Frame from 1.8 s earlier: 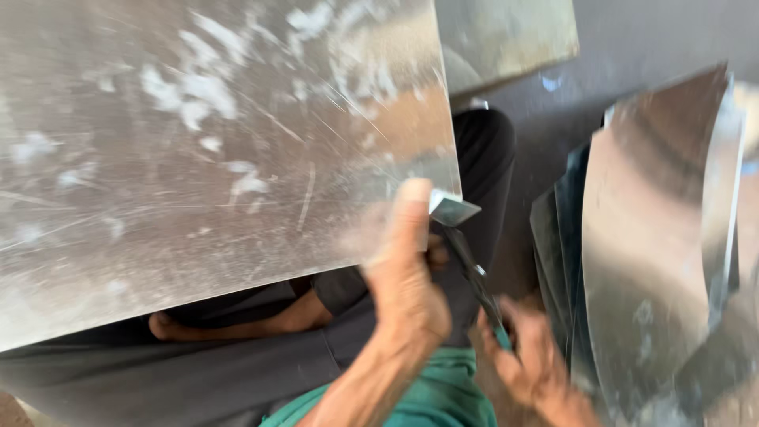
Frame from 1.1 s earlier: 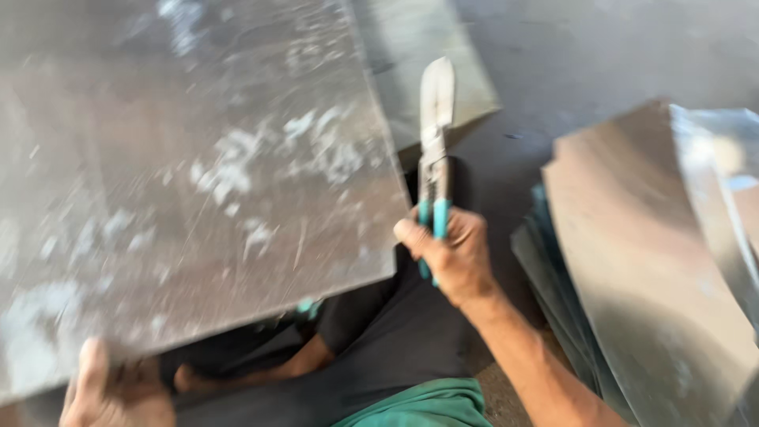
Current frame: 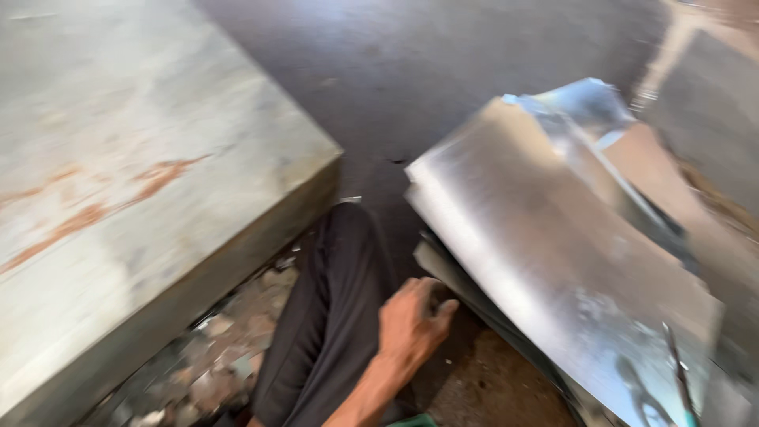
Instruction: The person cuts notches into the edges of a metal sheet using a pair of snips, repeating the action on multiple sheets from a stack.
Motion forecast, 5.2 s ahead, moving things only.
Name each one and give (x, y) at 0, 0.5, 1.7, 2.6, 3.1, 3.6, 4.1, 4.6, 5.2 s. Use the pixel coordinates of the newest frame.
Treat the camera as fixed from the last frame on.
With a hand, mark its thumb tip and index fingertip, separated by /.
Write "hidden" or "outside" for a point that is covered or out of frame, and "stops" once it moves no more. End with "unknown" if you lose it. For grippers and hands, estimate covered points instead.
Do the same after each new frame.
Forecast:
tin snips with teal handles: (681, 374) (432, 271) outside (212, 247) (239, 311) (270, 367) outside outside (207, 417)
left hand: (448, 301)/(438, 291) (285, 392)/(262, 359) outside outside outside outside outside outside outside
right hand: (638, 387)/(652, 392) (439, 335)/(448, 314) outside (243, 292)/(229, 275) (283, 358)/(264, 365) (285, 380)/(293, 398) outside outside (249, 417)/outside

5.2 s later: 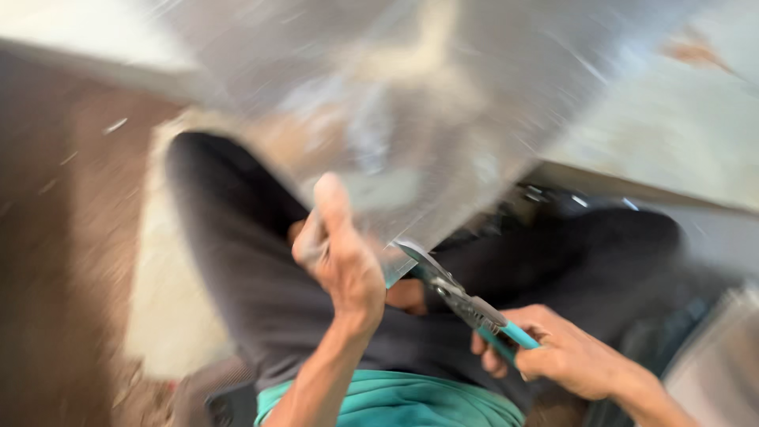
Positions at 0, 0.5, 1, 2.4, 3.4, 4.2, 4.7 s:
tin snips with teal handles: (465, 305) (536, 308) (500, 326) (534, 347) (522, 332) (540, 330) (572, 341)
shiny metal sheet: (403, 83) (466, 14) (466, 14) (466, 14) (591, 90) (626, 90) (520, 70)
left hand: (339, 182)/(370, 225) (496, 278)/(544, 322) (487, 294)/(529, 365) (532, 320)/(554, 347) (574, 250)/(566, 248) (600, 264)/(576, 223) (609, 262)/(591, 246)
right hand: (523, 369)/(483, 352) (555, 395)/(571, 382) (494, 404)/(493, 411) (525, 393)/(524, 384) (507, 421)/(503, 355) (538, 393)/(551, 370) (548, 382)/(548, 370)

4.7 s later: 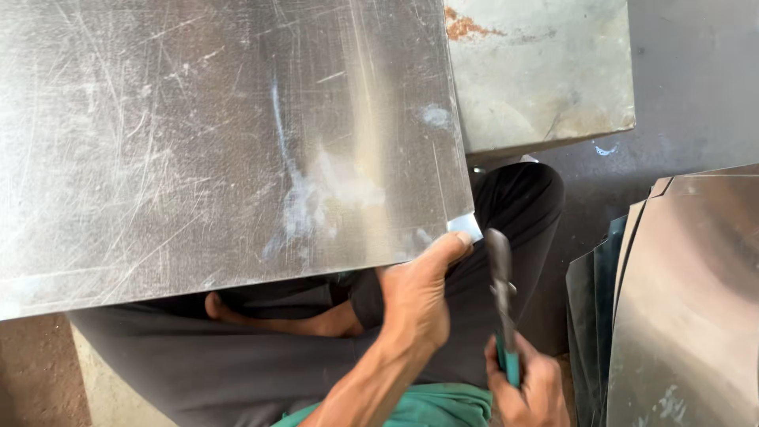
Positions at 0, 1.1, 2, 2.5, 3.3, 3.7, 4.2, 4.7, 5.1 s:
tin snips with teal handles: (504, 308) (382, 350) (390, 334) (494, 333) (487, 295) (507, 295) (508, 310) (503, 301) (374, 326)
shiny metal sheet: (219, 136) (235, 175) (303, 151) (271, 130) (326, 125) (294, 120) (233, 118) (232, 121) (194, 148)
left hand: (456, 239)/(446, 227) (237, 320)/(253, 306) (209, 209)/(233, 263) (437, 239)/(448, 240) (471, 226)/(466, 216) (466, 202)/(463, 206) (206, 223)/(251, 208) (250, 331)/(254, 291) (154, 323)/(170, 304)
right hand: (493, 359)/(493, 345) (396, 421)/(387, 371) (413, 397)/(409, 380) (476, 415)/(458, 349) (462, 367)/(451, 349) (516, 350)/(524, 328) (495, 368)/(493, 361) (476, 368)/(471, 350) (402, 384)/(387, 356)

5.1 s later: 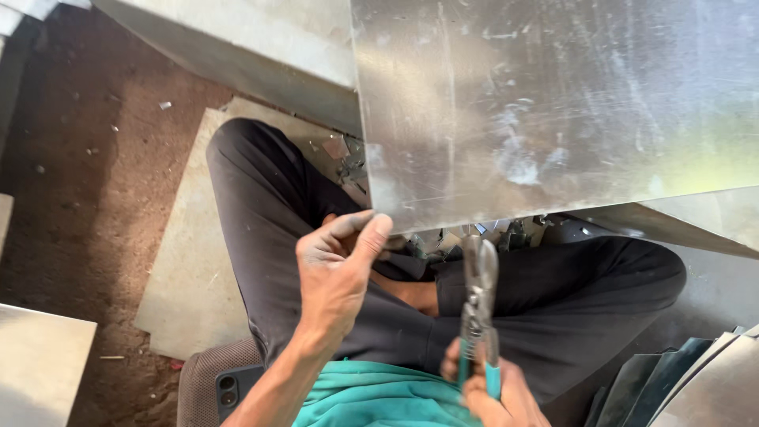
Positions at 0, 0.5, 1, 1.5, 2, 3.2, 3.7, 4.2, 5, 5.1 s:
tin snips with teal handles: (479, 318) (440, 294) (446, 295) (525, 351) (551, 333) (551, 328) (504, 345) (445, 320) (463, 312) (470, 314)
shiny metal sheet: (557, 101) (500, 106) (493, 106) (445, 87) (532, 120) (471, 75) (549, 116) (533, 123) (541, 131) (561, 124)
left hand: (386, 220)/(392, 212) (383, 217)/(389, 212) (383, 190)/(386, 199) (455, 217)/(462, 247) (603, 253)/(605, 255) (570, 260)/(561, 246) (371, 220)/(380, 212) (402, 231)/(404, 228) (423, 148)/(411, 191) (435, 141)/(424, 189)
right hand: (491, 380)/(481, 350) (446, 374)/(414, 313) (450, 356)/(444, 350) outside/(510, 381) (559, 392)/(526, 342) (552, 384)/(543, 378) (495, 383)/(499, 396) (455, 404)/(434, 342) (465, 381)/(468, 371) (478, 379)/(479, 370)

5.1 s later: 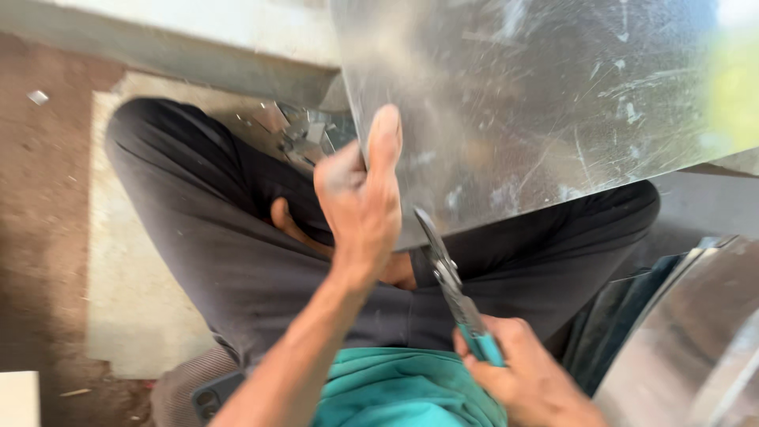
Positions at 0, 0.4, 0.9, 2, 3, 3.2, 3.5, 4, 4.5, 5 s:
tin snips with teal handles: (455, 294) (541, 318) (552, 296) (444, 227) (444, 215) stops
shiny metal sheet: (546, 95) (477, 50) (542, 70) outside (643, 177) (693, 282) (662, 374) (709, 295) stops
shiny metal sheet: (18, 401) (18, 401) (18, 401) (18, 401) (18, 401) (18, 401) (18, 401) (18, 401) (18, 401) outside
left hand: (400, 131)/(395, 188) (552, 206)/(551, 218) (595, 222)/(588, 216) (377, 130)/(372, 138) (500, 223)/(484, 239) (593, 280)/(570, 291) (612, 332)/(590, 334) (573, 317)/(610, 298) outside/(117, 423) outside
right hand: (475, 364)/(473, 352) (526, 391)/(506, 337) (536, 355)/(517, 298) (448, 250)/(466, 241) (634, 404)/(646, 401) outside outside (601, 329)/(604, 320) (322, 336)/(315, 320) outside

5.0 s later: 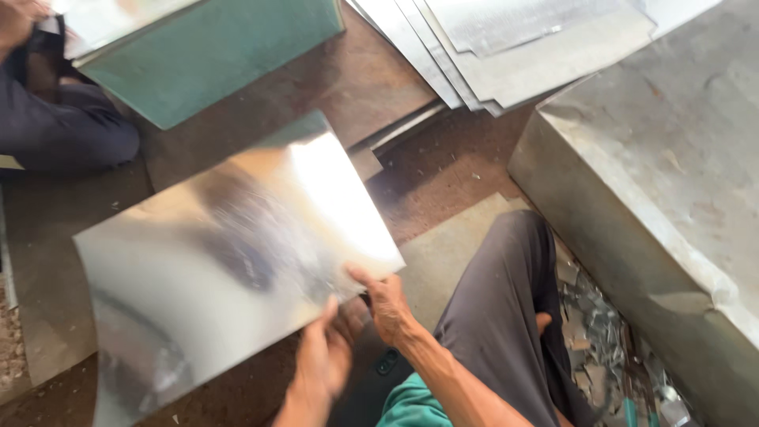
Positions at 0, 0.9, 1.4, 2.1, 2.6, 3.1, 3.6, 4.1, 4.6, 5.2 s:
tin snips with teal handles: (634, 391) (634, 391) (612, 380) outside (604, 404) (611, 393) (628, 405) outside outside outside
shiny metal sheet: (231, 267) (673, 217) outside outside outside (757, 247) outside (697, 238) (704, 248) (664, 222)
left hand: (322, 300)/(336, 299) (574, 292)/(573, 298) (541, 272)/(552, 286) (603, 299)/(602, 297) (601, 292)/(601, 291) (602, 285)/(605, 285) (652, 239)/(630, 272) (754, 396)/(745, 387) (754, 396)/(744, 386) outside/(758, 395)
right hand: (353, 274)/(348, 278) outside (608, 412)/(619, 418) outside outside outside outside outside outside outside

